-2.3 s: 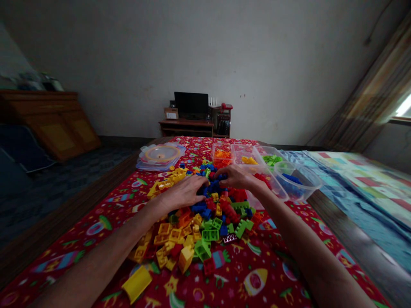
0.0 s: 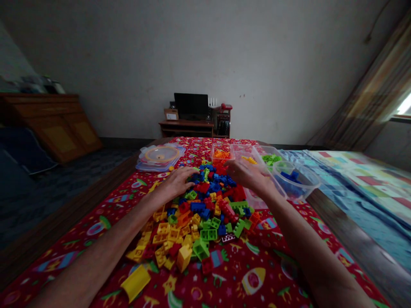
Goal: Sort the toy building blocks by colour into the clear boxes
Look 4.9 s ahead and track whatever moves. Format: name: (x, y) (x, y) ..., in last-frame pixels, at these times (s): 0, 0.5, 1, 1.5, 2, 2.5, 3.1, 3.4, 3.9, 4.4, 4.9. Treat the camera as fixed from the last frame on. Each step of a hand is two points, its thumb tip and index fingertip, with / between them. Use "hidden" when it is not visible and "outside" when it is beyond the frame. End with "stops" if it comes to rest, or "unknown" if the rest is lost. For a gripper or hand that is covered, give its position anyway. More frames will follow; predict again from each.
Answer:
blue building blocks: hidden hidden (191, 176) (194, 179) (191, 173) (202, 176) (282, 147) (294, 174) hidden hidden hidden
pile of mixed building blocks: (198, 216) (198, 216) (198, 216) (198, 216) (198, 216) (198, 216) (198, 216) (198, 216) (195, 211) (199, 206) (198, 209)
left hand: (193, 183)/(198, 175) (194, 185)/(199, 175) (194, 181)/(201, 173) (195, 184)/(198, 183) (200, 175)/(200, 168) (210, 177)/(203, 165) (201, 167)/(201, 159) (193, 165)/(192, 163) (177, 303)/(203, 268) (211, 221)/(226, 220) (187, 190)/(199, 176)
right hand: (231, 170)/(227, 173) (219, 188)/(209, 185) (217, 190)/(209, 187) (217, 190)/(212, 185) (218, 178)/(211, 175) (206, 187)/(195, 174) (280, 152)/(275, 151) (293, 157)/(288, 156) (234, 167)/(229, 170) (231, 174)/(228, 179) (230, 175)/(230, 181)

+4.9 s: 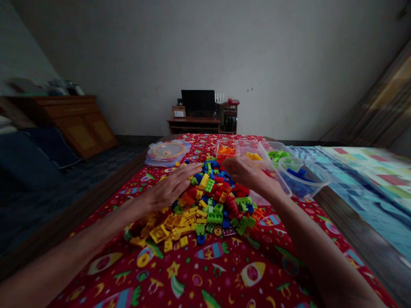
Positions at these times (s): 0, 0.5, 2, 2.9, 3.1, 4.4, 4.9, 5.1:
yellow building blocks: hidden hidden (207, 169) (230, 158) (250, 152) (249, 157) hidden hidden
yellow building block: hidden hidden hidden hidden hidden (207, 176) (246, 154) (242, 156)
left hand: (189, 184)/(202, 171) (183, 228)/(198, 217) (204, 170)/(202, 159) (203, 169)/(206, 162) (192, 182)/(198, 173) (199, 176)/(205, 170) (176, 190)/(184, 187) (180, 188)/(185, 186)
right hand: (233, 170)/(232, 177) (228, 173)/(227, 181) (215, 175)/(212, 165) (229, 162)/(228, 154) (251, 152)/(253, 142) (214, 178)/(216, 182) (251, 152)/(249, 150) (248, 152)/(244, 151)

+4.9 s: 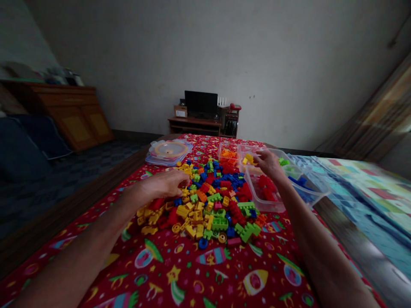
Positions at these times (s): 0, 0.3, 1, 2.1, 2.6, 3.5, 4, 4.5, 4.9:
long yellow block: hidden (188, 188) (209, 173) hidden (254, 161) hidden hidden hidden hidden
small yellow block: hidden hidden hidden hidden hidden (224, 179) (228, 169) (250, 160) hidden
left hand: (178, 191)/(186, 187) (183, 189)/(187, 187) (209, 172)/(205, 169) (210, 191)/(213, 187) (203, 189)/(207, 186) (220, 184)/(218, 175) (211, 170)/(210, 170) (182, 163)/(183, 165) (198, 175)/(201, 168)
right hand: (255, 157)/(252, 155) (253, 157)/(248, 156) (213, 186)/(217, 189) (239, 163)/(235, 164) (213, 191)/(213, 193) (229, 185)/(221, 183) (232, 174)/(233, 178) (252, 151)/(250, 147) (222, 184)/(217, 181)

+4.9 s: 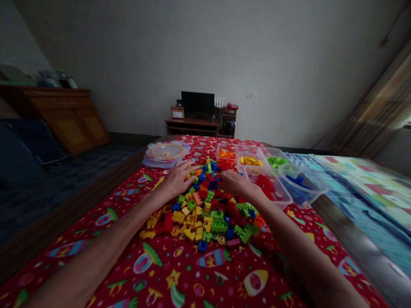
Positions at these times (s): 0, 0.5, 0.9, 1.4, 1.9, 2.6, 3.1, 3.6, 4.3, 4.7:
blue building blocks: hidden (198, 181) (198, 178) (201, 175) (205, 174) (265, 153) (299, 180) (299, 180) hidden hidden
left hand: (196, 177)/(199, 170) (196, 185)/(202, 180) (198, 182)/(203, 176) (202, 179)/(204, 171) (209, 180)/(209, 170) (202, 173)/(206, 169) (193, 170)/(197, 170) (200, 184)/(205, 179) (200, 187)/(206, 185) (198, 187)/(207, 187)
right hand: (220, 185)/(215, 182) (221, 186)/(216, 181) (222, 183)/(214, 182) (214, 192)/(209, 190) (210, 176)/(204, 175) (264, 157)/(262, 157) (290, 170)/(290, 172) (228, 178)/(224, 182) (219, 191)/(216, 193) (212, 198)/(206, 191)

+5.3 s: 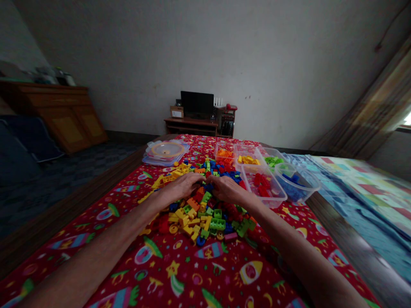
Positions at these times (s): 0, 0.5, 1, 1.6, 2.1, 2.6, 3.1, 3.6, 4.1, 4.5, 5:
pile of mixed building blocks: (201, 206) (201, 206) (201, 206) (201, 206) (201, 206) (201, 206) (198, 196) (202, 204) stops
small blue blocks: (209, 187) (211, 176) (212, 178) (223, 165) (277, 148) (295, 178) hidden hidden hidden hidden hidden
red building blocks: hidden hidden hidden hidden hidden hidden hidden hidden (211, 181) (218, 175) (212, 172)
left hand: (197, 185)/(204, 184) (198, 182)/(201, 183) (205, 181)/(206, 180) (201, 182)/(207, 183) (198, 179)/(202, 182) (207, 182)/(209, 181) (232, 228)/(237, 223) (202, 186)/(212, 192) (168, 186)/(175, 181) (173, 176)/(180, 173) (210, 176)/(212, 164)
right hand: (216, 191)/(206, 185) (215, 183)/(211, 176) (211, 184)/(208, 179) (221, 171)/(218, 168) (274, 154)/(270, 147) (288, 161)/(286, 155) (259, 157)/(255, 155) (223, 184)/(222, 185) (218, 191)/(216, 188) (219, 181)/(218, 177) (209, 181)/(210, 175)

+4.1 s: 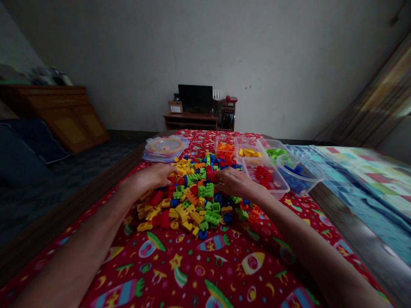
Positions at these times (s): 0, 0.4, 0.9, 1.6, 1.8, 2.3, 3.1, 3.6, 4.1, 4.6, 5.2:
red building blocks: (211, 175) (217, 169) (212, 166) (261, 175) (261, 175) (261, 175) hidden hidden hidden hidden hidden
long green block: hidden hidden hidden hidden hidden (194, 178) (200, 179) (208, 180) (210, 175) (224, 163) (275, 152)
small green block: hidden hidden hidden hidden hidden hidden (228, 182) (223, 176) (212, 172) (229, 161) (277, 151)
left hand: (169, 182)/(176, 177) (173, 172)/(180, 168) (209, 171)/(211, 158) (215, 193)/(217, 183) (212, 191)/(214, 187) (199, 180)/(206, 175) (202, 184)/(201, 179) (212, 185)/(210, 179) (215, 180)/(208, 149) (212, 178)/(205, 148) (205, 176)/(208, 154)
right hand: (218, 185)/(217, 182) (219, 175)/(218, 170) (209, 175)/(209, 169) (255, 154)/(251, 151) (239, 165)/(233, 166) (214, 189)/(210, 191) (234, 182)/(232, 182) (222, 169)/(216, 166) (202, 181)/(201, 174) (223, 168)/(221, 161) (268, 138)/(275, 130)

